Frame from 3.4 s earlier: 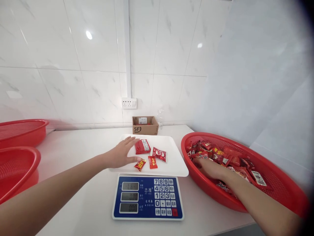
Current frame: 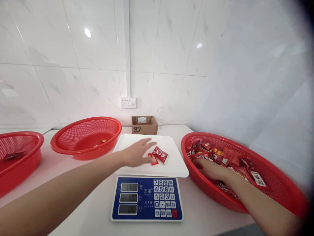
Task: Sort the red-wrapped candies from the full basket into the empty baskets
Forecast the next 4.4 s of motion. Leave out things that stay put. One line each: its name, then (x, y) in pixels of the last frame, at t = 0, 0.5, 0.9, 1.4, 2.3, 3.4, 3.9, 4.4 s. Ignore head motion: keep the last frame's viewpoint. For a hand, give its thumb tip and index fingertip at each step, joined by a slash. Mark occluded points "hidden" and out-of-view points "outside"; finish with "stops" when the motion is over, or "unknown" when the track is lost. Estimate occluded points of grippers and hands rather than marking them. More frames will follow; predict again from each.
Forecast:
red-white candy and small orange-red candy: (158, 156) (164, 151) (136, 129) (124, 133) (105, 141) stops
left hand: (154, 160)/(155, 142) (167, 155)/(162, 152) (137, 131)/(133, 131) (120, 134)/(119, 129) (118, 138)/(123, 131) (121, 140)/(126, 136) (121, 139)/(125, 135) (125, 142)/(127, 138)
right hand: (197, 169)/(190, 168) (196, 171)/(190, 169) (195, 170)/(191, 170) (195, 160)/(194, 164) (143, 152)/(139, 147) (191, 171)/(186, 168) (194, 167)/(189, 164) (210, 149)/(205, 140)

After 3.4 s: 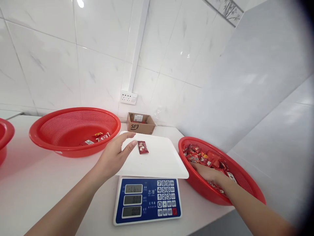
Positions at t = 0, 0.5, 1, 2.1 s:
red and white patterned candy: hidden hidden (205, 150) (155, 155)
left hand: (136, 140)/(135, 135) (135, 139)/(134, 134) (138, 142)/(136, 137) (144, 164)/(149, 161)
right hand: (189, 172)/(182, 169) (190, 168)/(184, 165) (205, 154)/(201, 146) (156, 154)/(153, 151)

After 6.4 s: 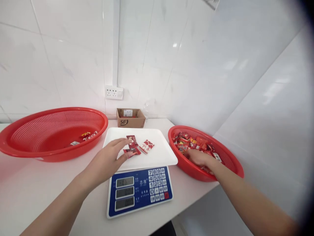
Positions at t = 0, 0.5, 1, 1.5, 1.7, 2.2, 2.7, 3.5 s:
small orange-red candy: hidden (158, 132) (142, 142) stops
dark red candy with white label: hidden (162, 140) (156, 145) (145, 156) stops
left hand: (132, 152)/(132, 143) (132, 152)/(133, 143) (130, 151)/(132, 141) (131, 152)/(133, 142) (129, 150)/(132, 141) (121, 140)/(123, 137) (125, 143)/(127, 141) (139, 155)/(140, 154)

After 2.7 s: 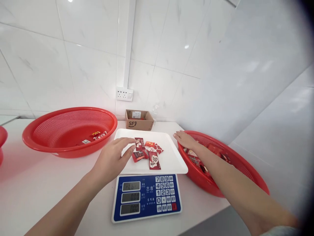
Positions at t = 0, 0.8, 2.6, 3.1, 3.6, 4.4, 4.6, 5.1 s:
red plastic basket: (71, 132) (71, 132) (79, 132) (38, 169) outside (29, 180) stops
red plastic basket: (2, 141) (2, 141) (2, 141) (2, 141) (2, 141) (77, 131) (82, 130) (83, 131)
left hand: (134, 146)/(136, 142) (147, 158)/(147, 157) (61, 131)/(35, 118) unknown

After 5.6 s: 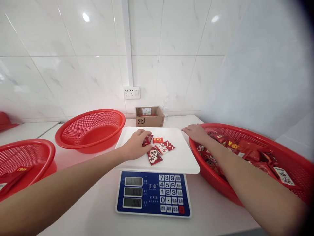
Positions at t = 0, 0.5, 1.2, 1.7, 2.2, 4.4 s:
dark red candy with cream picture: (148, 139) hidden hidden hidden hidden (90, 137)
red and white patterned candy: (165, 147) (167, 144) (155, 139) (114, 118) hidden hidden
dark red candy with white label: (154, 155) (160, 152) hidden hidden hidden hidden
left hand: (152, 145)/(152, 136) (169, 147)/(164, 143) (148, 137)/(146, 137) (111, 119)/(108, 123) unknown
right hand: (184, 129)/(182, 133) (184, 129)/(181, 132) (184, 129)/(181, 133) (184, 129)/(181, 132) (184, 129)/(181, 132) (232, 130)/(227, 133)

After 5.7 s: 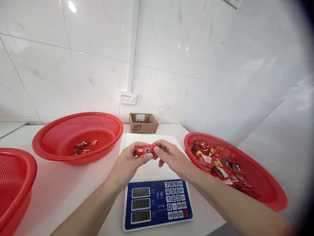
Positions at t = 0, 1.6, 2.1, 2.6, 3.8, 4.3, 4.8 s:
red packet with flower pattern: hidden hidden hidden (223, 176) (146, 155) (154, 163) (145, 163)
small red and black candy: hidden hidden hidden hidden (153, 149) (157, 151) (168, 151)
left hand: (154, 153)/(152, 150) (145, 148)/(141, 133) (147, 150)/(142, 135) (149, 152)/(145, 138) (145, 142)/(149, 141) (156, 151)/(155, 148) (151, 154)/(147, 147)
right hand: (152, 146)/(152, 151) (220, 182)/(213, 172) (220, 183)/(213, 171) (223, 177)/(219, 176) (151, 154)/(145, 139) (160, 151)/(156, 153) (170, 149)/(165, 147)

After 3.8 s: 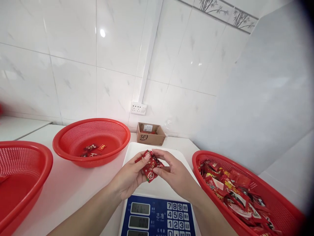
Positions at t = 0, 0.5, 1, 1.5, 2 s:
red packet with flower pattern: (150, 168) (157, 177) (149, 175) (148, 179) (148, 174)
small red and black candy: (158, 163) (162, 165) (174, 167) (175, 175) (169, 171)
left hand: (150, 154)/(154, 153) (160, 165)/(160, 162) (156, 168)/(152, 159) (151, 169)/(151, 166) (152, 178)/(155, 174)
right hand: (155, 167)/(151, 150) (165, 165)/(160, 167) (176, 165)/(171, 162) (175, 172)/(174, 175) (172, 169)/(171, 172)

